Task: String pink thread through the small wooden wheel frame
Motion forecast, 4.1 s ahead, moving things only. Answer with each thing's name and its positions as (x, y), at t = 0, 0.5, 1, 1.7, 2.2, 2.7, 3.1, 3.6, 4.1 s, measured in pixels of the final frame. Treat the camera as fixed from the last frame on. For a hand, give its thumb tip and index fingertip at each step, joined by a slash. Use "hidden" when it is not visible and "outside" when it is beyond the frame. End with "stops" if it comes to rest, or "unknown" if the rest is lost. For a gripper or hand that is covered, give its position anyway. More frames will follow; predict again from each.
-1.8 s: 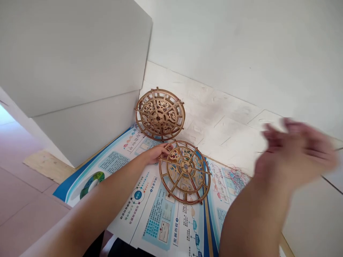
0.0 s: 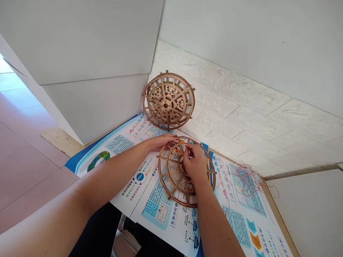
right hand: (188, 149)/(184, 148) (183, 152)/(179, 152) (185, 152)/(179, 148) stops

